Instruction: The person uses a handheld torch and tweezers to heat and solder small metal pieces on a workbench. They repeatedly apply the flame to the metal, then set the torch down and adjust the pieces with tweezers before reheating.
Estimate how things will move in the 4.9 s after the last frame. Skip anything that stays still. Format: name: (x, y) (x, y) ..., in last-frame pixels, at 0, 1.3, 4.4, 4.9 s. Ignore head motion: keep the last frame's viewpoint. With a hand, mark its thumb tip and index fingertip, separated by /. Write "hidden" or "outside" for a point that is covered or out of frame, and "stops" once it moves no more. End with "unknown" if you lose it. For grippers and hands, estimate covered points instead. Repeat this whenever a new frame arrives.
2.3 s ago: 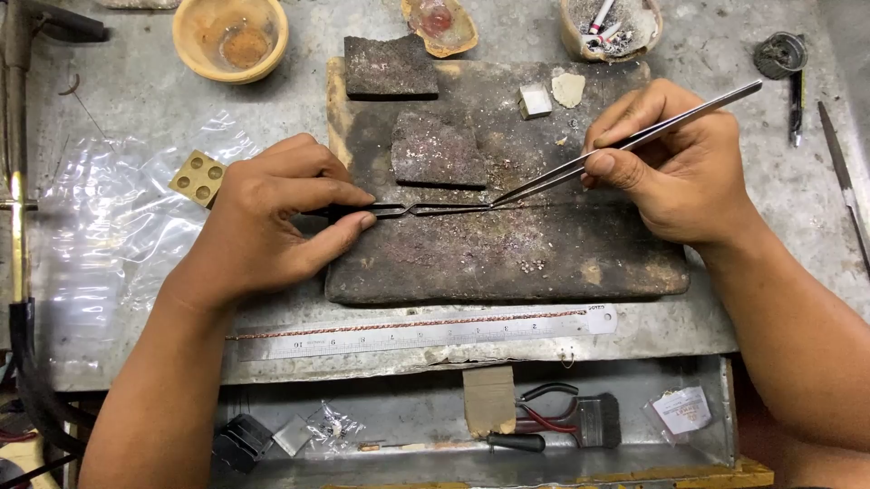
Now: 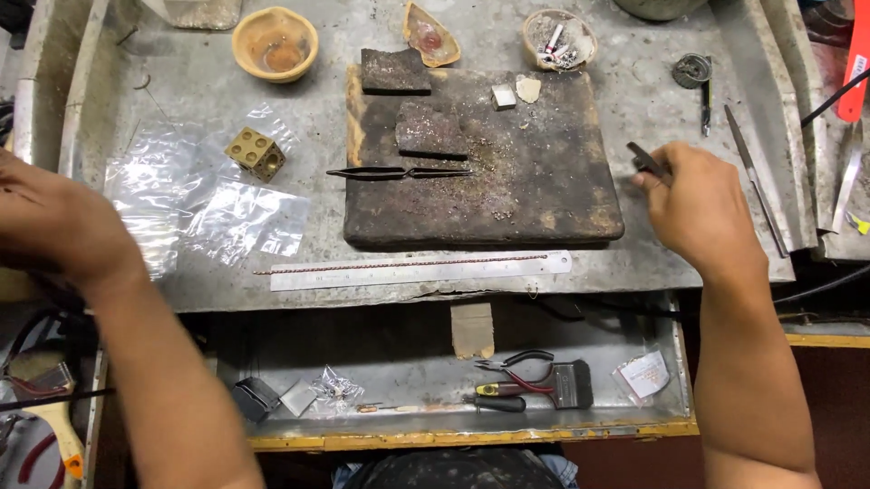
long steel tweezers: (650, 163) (660, 77) (522, 71) (535, 66)
left hand: outside/(24, 188) (179, 86)/(188, 113) unknown
right hand: (638, 175)/(654, 167) (624, 94)/(629, 99) (509, 86)/(517, 74) (527, 78)/(532, 64)

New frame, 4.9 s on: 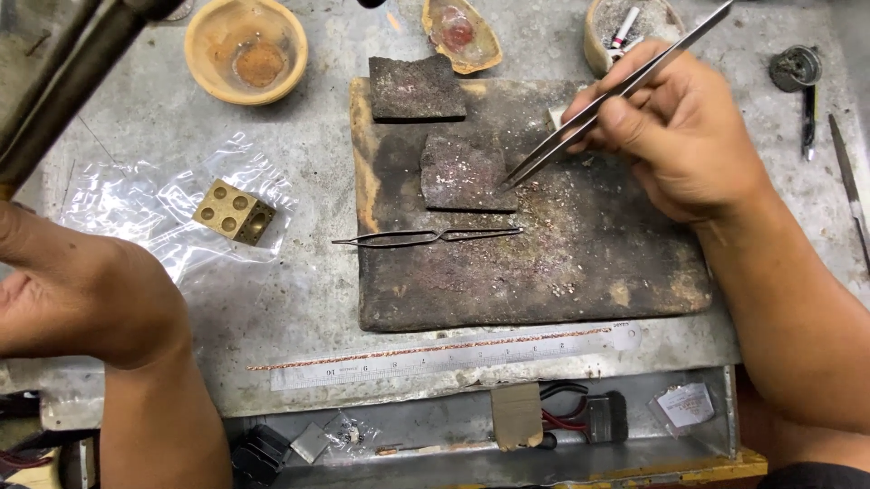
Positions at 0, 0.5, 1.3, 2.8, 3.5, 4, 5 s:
handheld gas torch: hidden hidden (315, 152) (350, 193) (340, 179) (351, 193) (342, 184)
long steel tweezers: (618, 94) (707, 198) (686, 203) (653, 116) stops
right hand: (607, 113)/(613, 89) (679, 219)/(683, 198) (659, 221)/(671, 202) (621, 134)/(635, 116) stops

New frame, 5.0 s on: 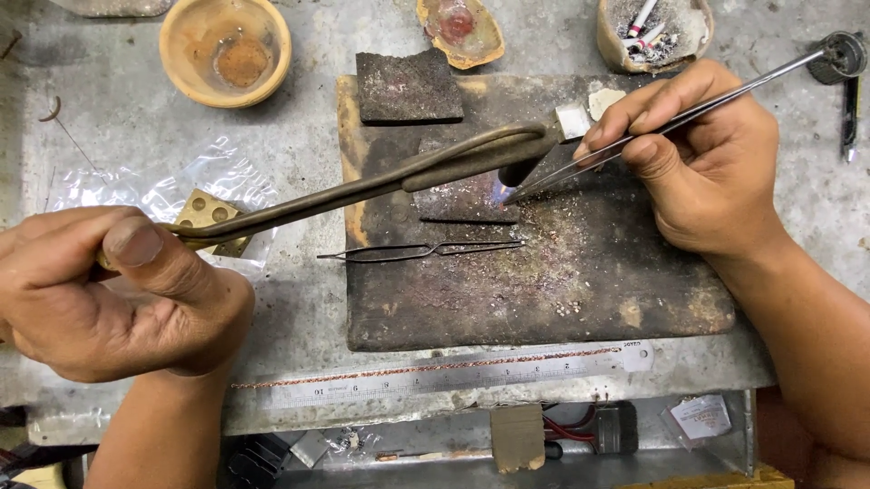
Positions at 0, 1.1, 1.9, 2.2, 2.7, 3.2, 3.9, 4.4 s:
handheld gas torch: (319, 202) (310, 227) (303, 197) (318, 214) (309, 191) stops
left hand: (118, 224)/(132, 234) (82, 267)/(120, 264) (65, 247)/(115, 255) (97, 246)/(133, 245) (89, 233)/(121, 232) (94, 231)/(122, 234) (81, 227)/(121, 231) (90, 228)/(120, 228)

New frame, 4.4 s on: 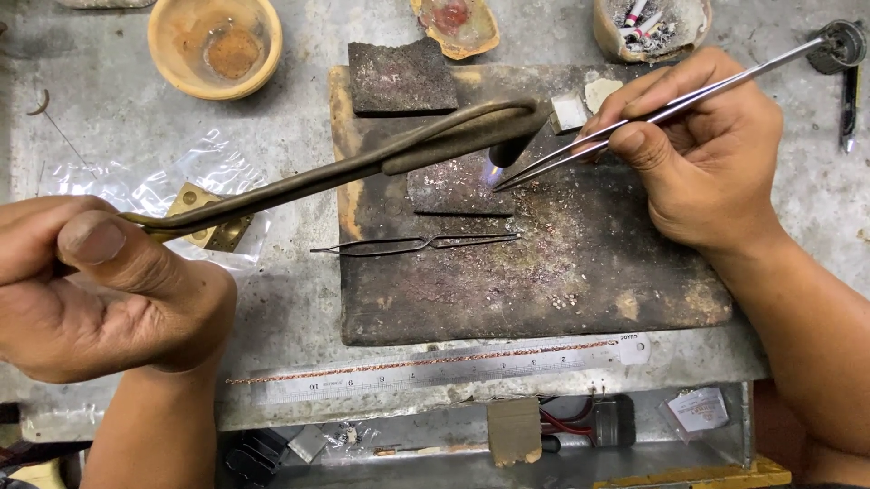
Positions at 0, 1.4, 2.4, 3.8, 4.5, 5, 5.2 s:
handheld gas torch: (302, 183) (300, 201) (303, 199) (298, 216) (300, 215) (288, 213) (303, 222)
long steel tweezers: (659, 115) (652, 118) (655, 119) (652, 120) (652, 118) (658, 122) (679, 125)
left hand: (73, 221)/(107, 222) (61, 237)/(112, 241) (70, 240)/(116, 234) (52, 273)/(83, 244) (54, 265)/(92, 241) (30, 279)/(65, 253) (61, 284)/(102, 263)
right hand: (616, 132)/(646, 105) (609, 138)/(642, 110) (609, 137)/(643, 110) (600, 136)/(637, 115) (595, 138)/(632, 119) (631, 140)/(651, 121) (650, 137)/(673, 118)

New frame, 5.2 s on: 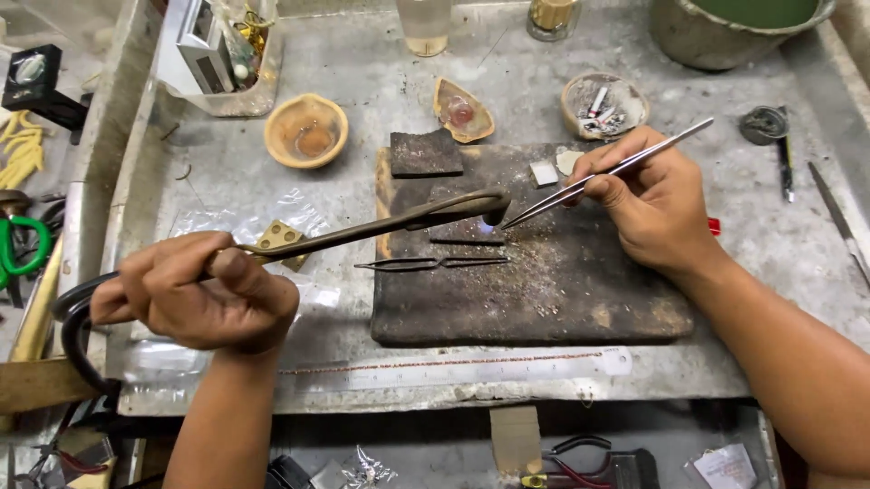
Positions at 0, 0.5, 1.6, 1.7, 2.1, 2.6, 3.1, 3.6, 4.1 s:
handheld gas torch: (353, 234) (388, 262) (383, 262) (381, 258) (385, 263) (386, 268) (388, 264) (383, 265) (382, 268)
long steel tweezers: (609, 173) (627, 186) (631, 186) (628, 188) (628, 189) (635, 188) (634, 192) stops
left hand: (216, 250)/(229, 251) (268, 272)/(264, 268) (266, 269)/(257, 261) (266, 267)/(259, 259) (268, 269)/(253, 263) (271, 275)/(257, 257) (274, 268)/(265, 251) (278, 263)/(270, 266) (276, 272)/(265, 290)
right hand: (590, 180)/(606, 169) (602, 195)/(616, 183) (595, 203)/(609, 192) (594, 204)/(607, 195) (595, 205)/(610, 196) (589, 212)/(609, 200) stops

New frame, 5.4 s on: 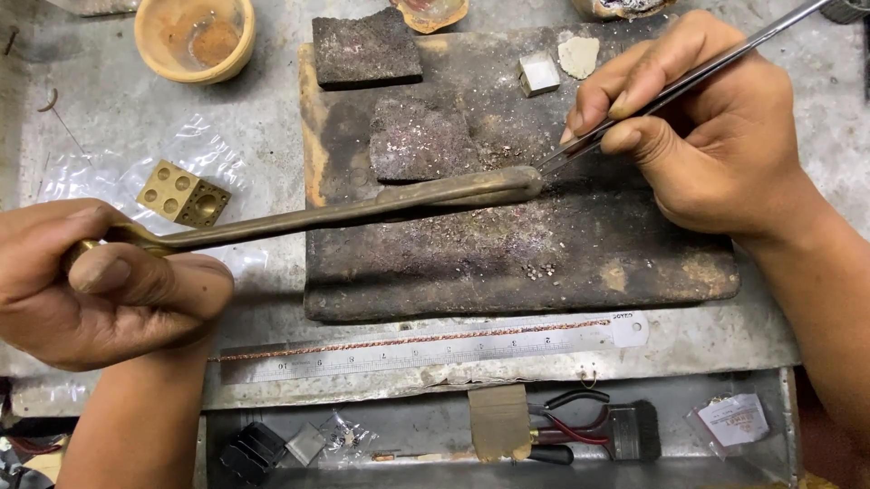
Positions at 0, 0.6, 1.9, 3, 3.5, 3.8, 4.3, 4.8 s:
handheld gas torch: (302, 220) (295, 206) (302, 210) (303, 210) (292, 177) (296, 189) (301, 208) (300, 206)
long steel tweezers: (666, 96) (659, 103) (671, 93) (668, 93) (667, 94) (667, 94) (655, 100) (648, 104)
left hand: (89, 246)/(99, 224) (89, 240)/(96, 210) (92, 228)/(134, 248) (85, 233)/(91, 205) (67, 205)/(114, 205) (78, 208)/(138, 239) (102, 230)/(114, 212) (97, 232)/(114, 204)

